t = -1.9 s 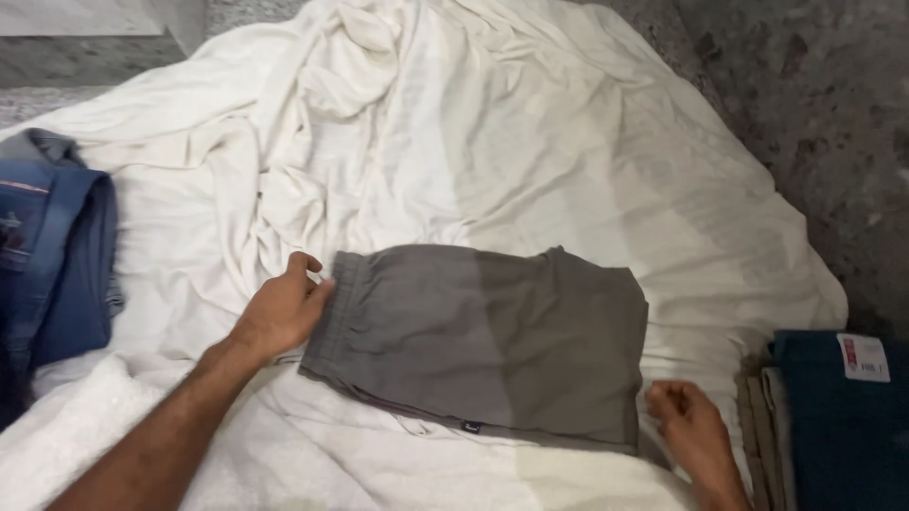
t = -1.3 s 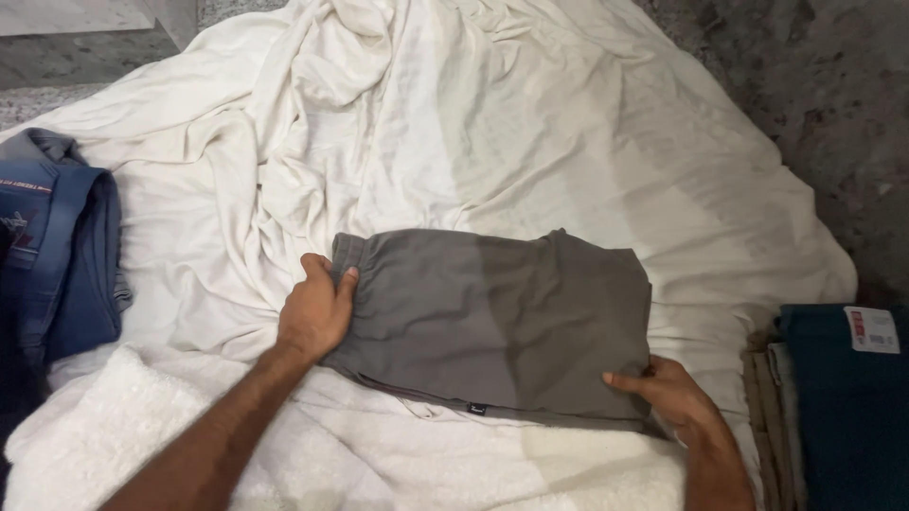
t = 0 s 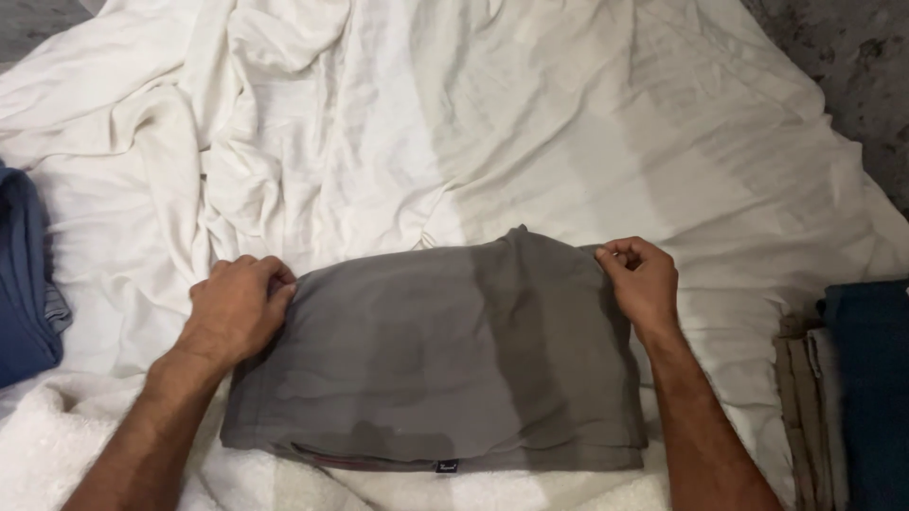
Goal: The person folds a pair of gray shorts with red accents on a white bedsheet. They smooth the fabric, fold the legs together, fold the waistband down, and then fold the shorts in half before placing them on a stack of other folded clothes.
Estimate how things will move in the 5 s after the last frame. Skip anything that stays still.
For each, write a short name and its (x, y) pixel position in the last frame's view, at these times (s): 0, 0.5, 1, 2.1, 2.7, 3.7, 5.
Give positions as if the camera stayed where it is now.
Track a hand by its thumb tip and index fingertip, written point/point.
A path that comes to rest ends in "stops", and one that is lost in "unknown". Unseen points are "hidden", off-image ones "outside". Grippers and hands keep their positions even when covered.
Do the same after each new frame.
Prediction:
gray shorts: (447, 355) (446, 362) (445, 380) (444, 385) (443, 387) (477, 285) (450, 348)
left hand: (289, 292)/(287, 284) (275, 274)/(270, 252) (368, 389)/(340, 293) (266, 416)/(205, 352) (273, 434)/(207, 367) (179, 158)/(208, 161) (341, 350)/(320, 289)
right hand: (599, 253)/(603, 253) (631, 258)/(634, 262) (544, 329)/(580, 280) (633, 423)/(654, 381) (625, 425)/(638, 389) (769, 217)/(769, 207) (619, 354)/(644, 327)

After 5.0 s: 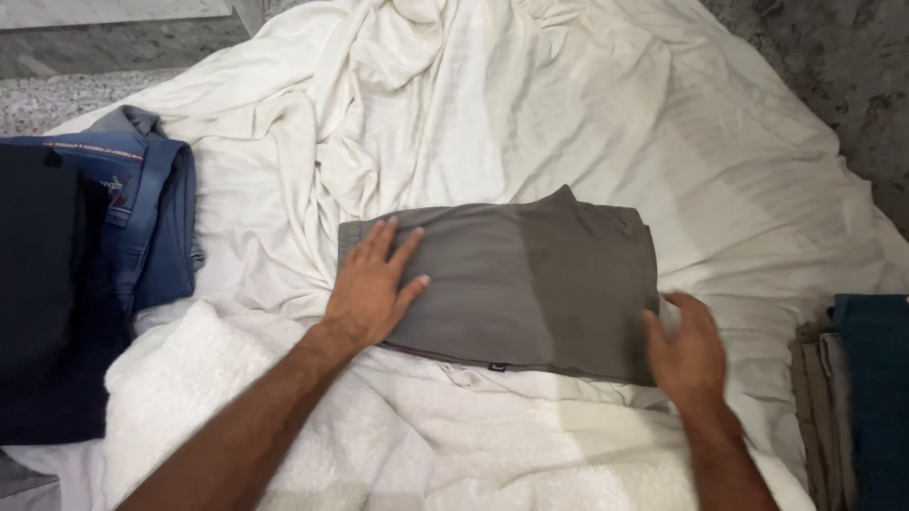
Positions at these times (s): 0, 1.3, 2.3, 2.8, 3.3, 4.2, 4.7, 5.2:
gray shorts: (504, 287) (492, 288) (492, 271) (494, 284) (494, 283) (499, 276) (486, 275) (519, 265)
left hand: (420, 277)/(408, 230) (428, 261)/(413, 218) (436, 257)/(423, 210) (457, 345)/(447, 274) (364, 295)/(335, 266) (366, 282)/(337, 281) (356, 253)/(341, 255) (400, 238)/(377, 205)
right hand: (647, 316)/(671, 295) (571, 288)/(600, 256) (616, 241)/(650, 213) (538, 360)/(565, 305) (520, 350)/(550, 293) (506, 368)/(528, 320) (506, 267)/(499, 241) (507, 236)/(493, 218)

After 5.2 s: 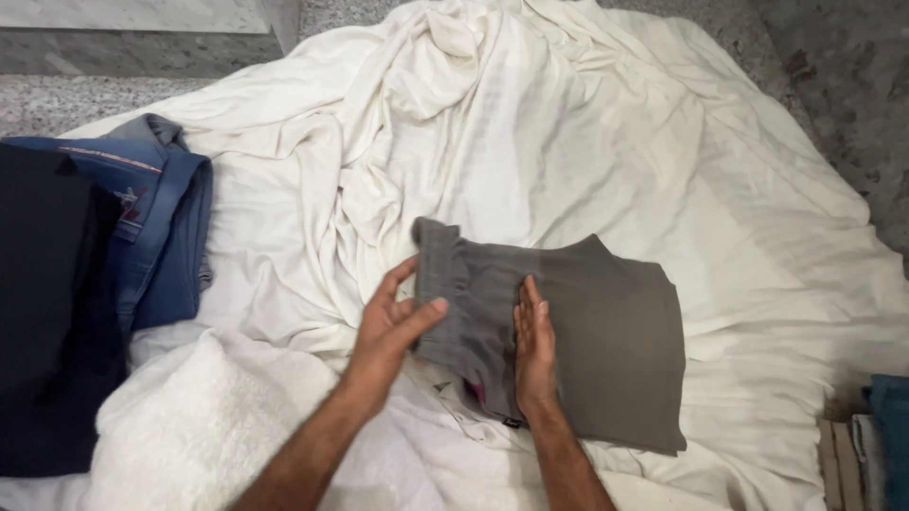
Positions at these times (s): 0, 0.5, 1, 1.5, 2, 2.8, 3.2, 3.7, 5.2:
gray shorts: (561, 338) (599, 344) (614, 352) (613, 352) (603, 364) (623, 359) (609, 344) (585, 353) (587, 349)
left hand: (442, 304)/(416, 260) (642, 428)/(635, 356) (583, 406)/(579, 345) (579, 416)/(563, 354) (534, 459)/(540, 419) (528, 323)/(519, 327) (548, 264)/(527, 277) (511, 282)/(491, 287) (599, 420)/(577, 346)
right hand: (547, 304)/(529, 277) (655, 373)/(636, 372) (665, 350)/(672, 341) (680, 366)/(710, 366) (671, 409)/(674, 418) (552, 437)/(566, 424) (547, 434)/(544, 422) (523, 455)/(525, 446) (612, 397)/(601, 370)

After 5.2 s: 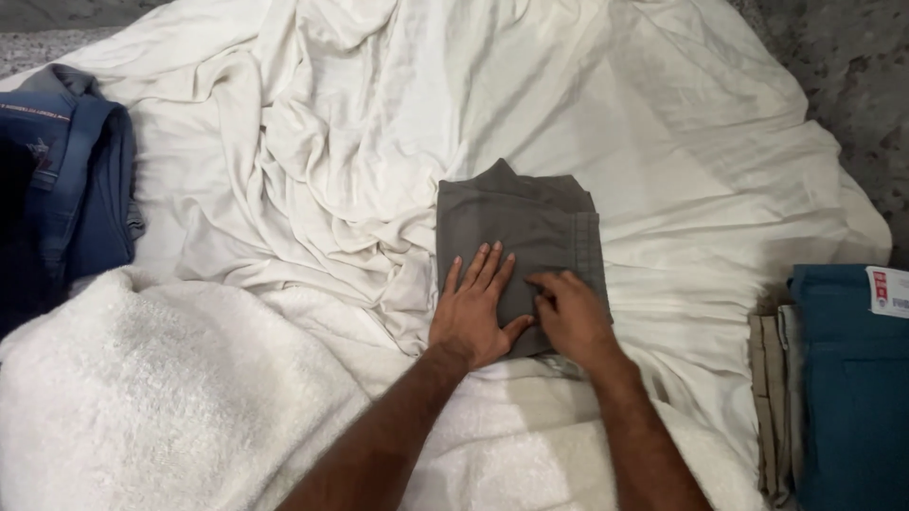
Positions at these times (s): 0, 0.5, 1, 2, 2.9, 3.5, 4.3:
right hand: (544, 298)/(534, 276) (547, 303)/(533, 293) (545, 306)/(529, 293) (540, 309)/(522, 285) (527, 276)/(538, 277) (537, 275)/(547, 270) (529, 300)/(551, 291)

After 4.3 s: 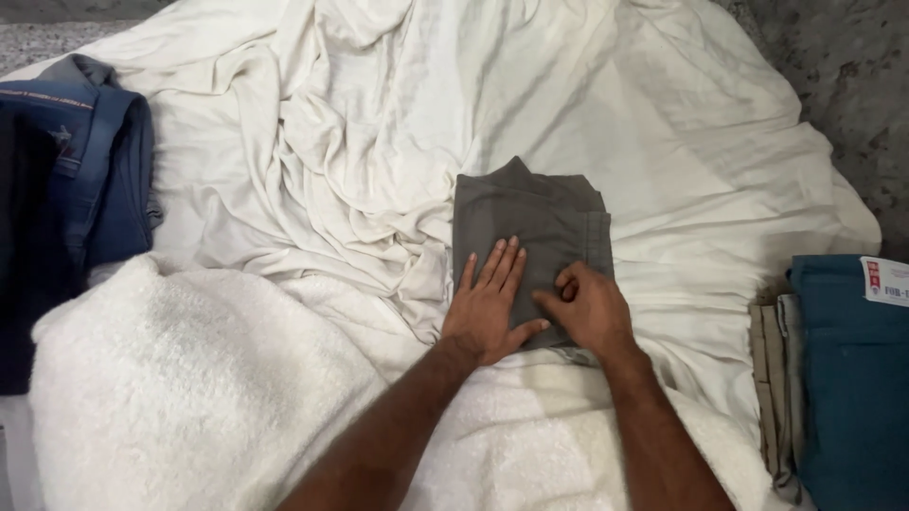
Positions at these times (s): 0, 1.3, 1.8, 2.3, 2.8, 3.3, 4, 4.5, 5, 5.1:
gray shorts: (530, 253) (530, 255) (530, 259) (534, 257) (540, 252) (545, 247) (619, 262) (703, 278) (499, 254) (492, 256)
left hand: (547, 323)/(518, 250) (498, 220)/(493, 177) (514, 262)/(502, 210) (484, 312)/(476, 271) (491, 311)/(464, 271) (467, 289)/(476, 268) (491, 203)/(502, 177) (575, 325)/(543, 313) (433, 347)/(402, 304) (426, 340)/(402, 301)
right hand: (542, 292)/(563, 284) (549, 240)/(580, 203) (573, 277)/(619, 245) (571, 323)/(594, 279) (487, 353)/(517, 297) (540, 320)/(551, 284) (718, 259)/(721, 222) (827, 234)/(848, 206) (504, 179)/(515, 149) (500, 223)/(527, 182)

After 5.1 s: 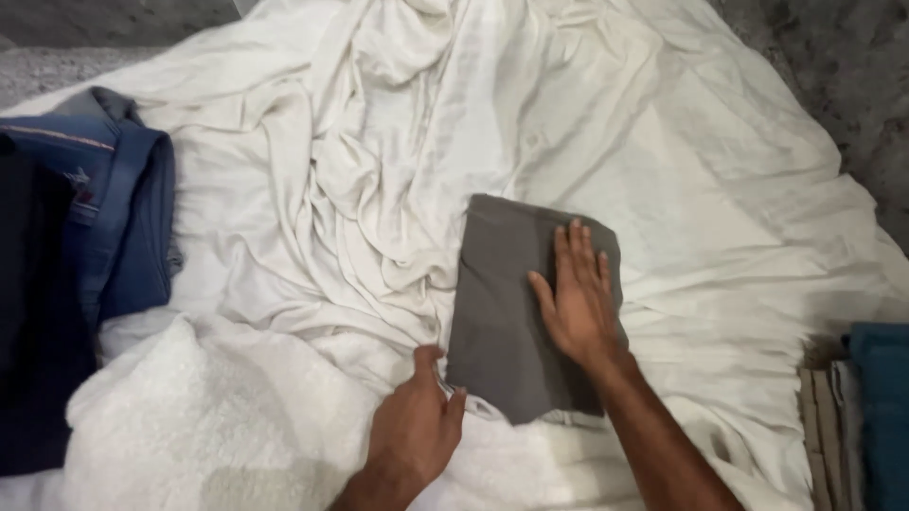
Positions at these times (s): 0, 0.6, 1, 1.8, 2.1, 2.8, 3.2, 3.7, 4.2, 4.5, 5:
gray shorts: (528, 309) (528, 303) (526, 303) (535, 276) (540, 277) (534, 281) (535, 292) (532, 291) (531, 290) (530, 292) (526, 298)
left hand: (463, 399)/(435, 355) (498, 431)/(487, 354) (489, 425)/(485, 357) (530, 238)/(527, 188) (530, 224)/(528, 175) (505, 324)/(494, 269) (461, 345)/(454, 304) (469, 341)/(448, 325) (474, 346)/(467, 335) (476, 325)/(477, 335) (473, 316)/(471, 333)
right hand: (535, 273)/(562, 231) (548, 333)/(584, 293) (552, 331)/(584, 292) (562, 234)/(593, 209) (577, 212)/(613, 192) (551, 333)/(592, 288) (567, 385)/(604, 331) (554, 398)/(571, 359) (559, 389)/(559, 384) (577, 378)/(560, 390) (577, 377)/(517, 358)

